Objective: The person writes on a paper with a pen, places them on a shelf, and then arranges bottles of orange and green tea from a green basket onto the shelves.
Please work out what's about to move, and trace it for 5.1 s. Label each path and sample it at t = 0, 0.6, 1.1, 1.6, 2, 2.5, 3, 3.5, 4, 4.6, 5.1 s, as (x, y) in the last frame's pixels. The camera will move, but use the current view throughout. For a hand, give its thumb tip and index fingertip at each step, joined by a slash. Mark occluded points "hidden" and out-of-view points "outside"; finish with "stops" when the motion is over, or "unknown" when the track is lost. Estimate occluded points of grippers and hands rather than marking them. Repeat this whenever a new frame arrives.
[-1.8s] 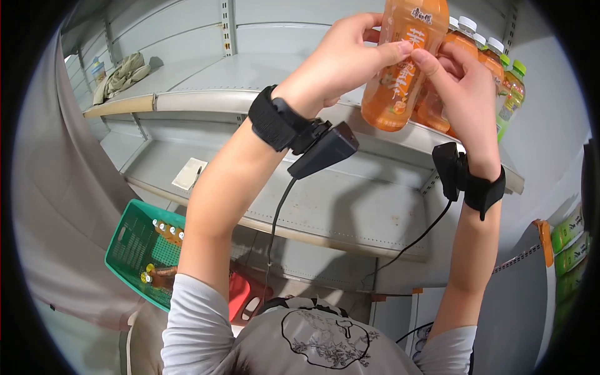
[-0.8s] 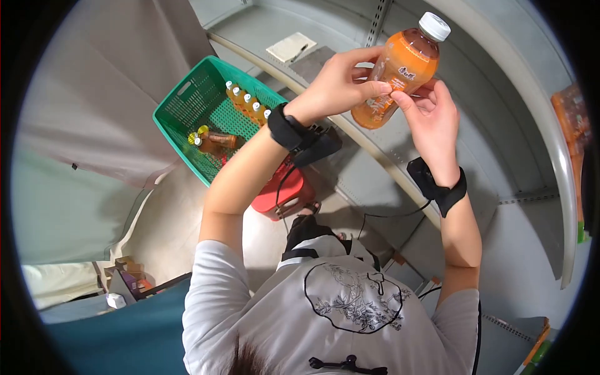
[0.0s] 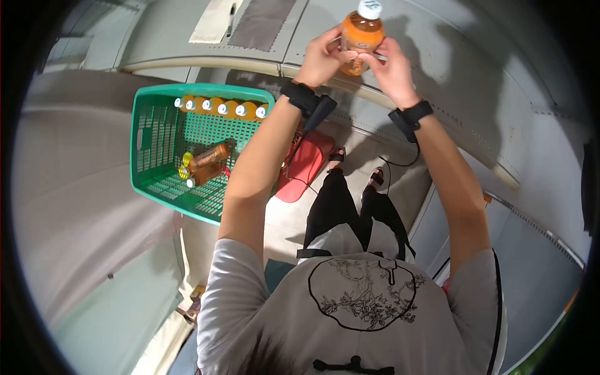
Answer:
orange tea bottle with white cap: (361, 39) (350, 40) (358, 29) (362, 18) (363, 15) (387, 4) stops
left hand: (357, 54)/(351, 26) (343, 57)/(340, 28) (353, 41)/(349, 16) (358, 27)/(354, 5) (359, 25)/(355, 2) (374, 30)/(369, 21) (504, 114)/(503, 106) unknown
right hand: (361, 54)/(374, 43) (349, 58)/(363, 46) (357, 43)/(371, 33) (361, 28)/(376, 20) (361, 26)/(377, 18) (395, 42)/(422, 31) (520, 128)/(527, 106) unknown

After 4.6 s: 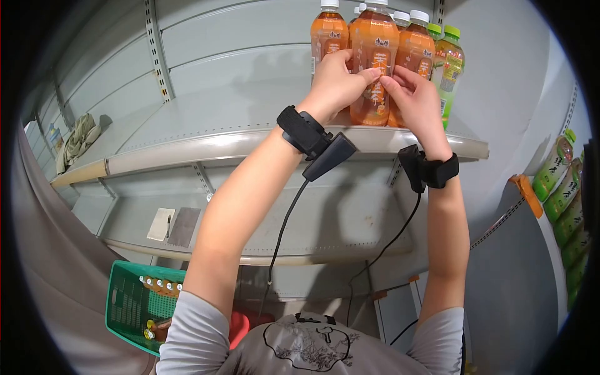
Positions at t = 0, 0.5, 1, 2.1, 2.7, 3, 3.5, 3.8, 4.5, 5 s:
orange tea bottle with white cap: (373, 64) (379, 66) (314, 123) (205, 231) (220, 232) (222, 228) (222, 227) (222, 227) (206, 217) (206, 217)
left hand: (374, 71)/(369, 66) (378, 66)/(370, 49) (311, 122)/(315, 85) (203, 247)/(196, 231) (219, 242)/(214, 230) (220, 237)/(215, 225) (219, 236)/(215, 224) (220, 236)/(213, 222) (221, 224)/(221, 219) (266, 148)/(263, 127)
right hand: (382, 80)/(390, 72) (386, 70)/(394, 60) (301, 95)/(307, 70) (209, 246)/(211, 230) (222, 242)/(225, 231) (223, 238)/(227, 229) (223, 237)/(227, 226) (223, 238)/(229, 227) (224, 219)/(225, 213) (318, 145)/(317, 133)

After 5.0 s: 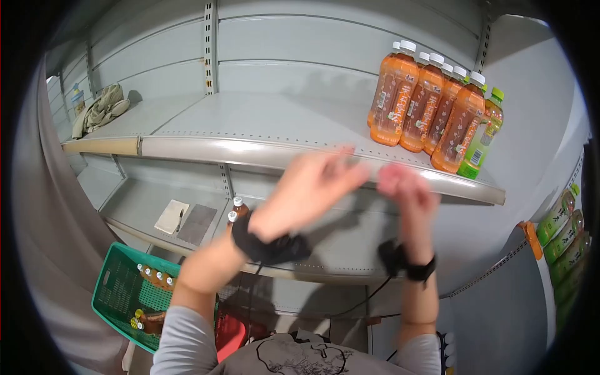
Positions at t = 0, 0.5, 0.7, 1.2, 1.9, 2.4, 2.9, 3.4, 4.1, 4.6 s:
orange tea bottle with white cap: (460, 125) (460, 125) (458, 122) (457, 121) (471, 109) (326, 154) (252, 222) (270, 250) (271, 237) (267, 227)
left hand: (356, 173)/(347, 151) (459, 131)/(436, 109) (466, 138)/(444, 117) (466, 140)/(448, 126) (472, 125)/(461, 104) (328, 201)/(319, 161) (247, 261)/(238, 236) (266, 266)/(262, 250) (267, 248)/(262, 236) (262, 240)/(258, 235)
right hand: (394, 179)/(391, 167) (475, 142)/(478, 139) (467, 146)/(470, 142) (463, 145)/(462, 139) (476, 137)/(473, 123) (334, 210)/(343, 181) (253, 262)/(257, 239) (267, 268)/(274, 258) (268, 250)/(274, 241) (266, 241)/(270, 232)

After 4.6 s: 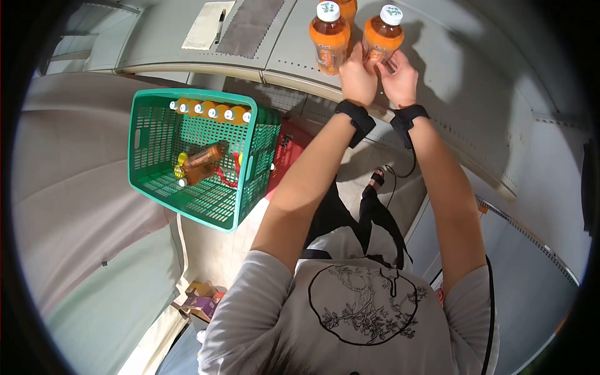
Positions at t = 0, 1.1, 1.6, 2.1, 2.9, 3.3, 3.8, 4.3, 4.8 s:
orange tea bottle with white cap: (382, 39) (375, 23) (375, 38) stops
left hand: (371, 60)/(365, 50) (367, 44)/(360, 37) (378, 63)/(370, 62) (562, 227)/(565, 194) unknown
right hand: (376, 62)/(386, 49) (372, 47)/(380, 33) (382, 62)/(397, 49) (556, 226)/(573, 198) unknown

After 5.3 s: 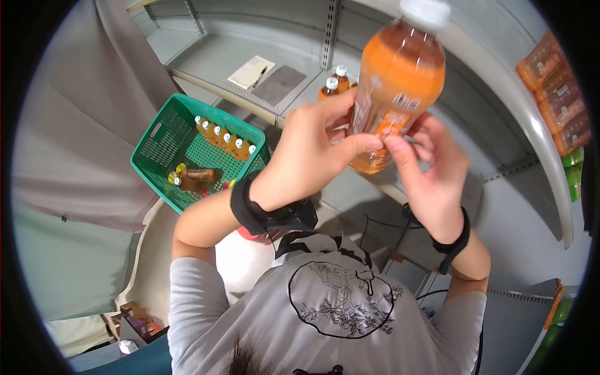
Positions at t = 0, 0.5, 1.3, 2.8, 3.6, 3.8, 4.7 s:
orange tea bottle with white cap: (394, 92) (360, 125) (352, 121) (349, 115) stops
left hand: (378, 143)/(376, 101) (348, 144)/(344, 123) (343, 133)/(340, 117) (339, 126)/(337, 119) (504, 159)/(505, 152) (565, 159)/(563, 151) (567, 104)/(557, 84)
right hand: (391, 137)/(403, 113) (356, 144)/(361, 136) (350, 135)/(356, 128) (346, 128)/(357, 122) (518, 169)/(516, 163) (569, 174)/(565, 170) (566, 113)/(565, 116)

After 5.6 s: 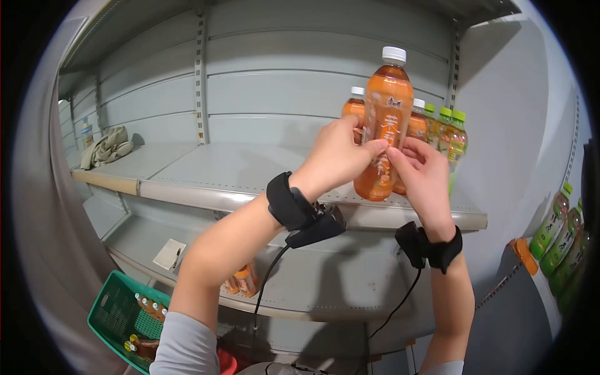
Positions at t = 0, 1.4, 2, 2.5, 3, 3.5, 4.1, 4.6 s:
orange tea bottle with white cap: (384, 127) (254, 282) (269, 274) (265, 265) (260, 260) (260, 258) stops
left hand: (379, 142)/(362, 123) (257, 294)/(252, 284) (270, 284)/(268, 278) (267, 279)/(263, 269) (263, 273)/(257, 266) (264, 273)/(260, 269) (278, 280)/(279, 282) (338, 226)/(340, 211)
right hand: (390, 150)/(392, 146) (263, 296)/(269, 287) (276, 287)/(282, 280) (273, 280)/(279, 273) (269, 276)/(275, 268) (269, 274)/(276, 266) (289, 273)/(291, 267) (374, 227)/(378, 214)

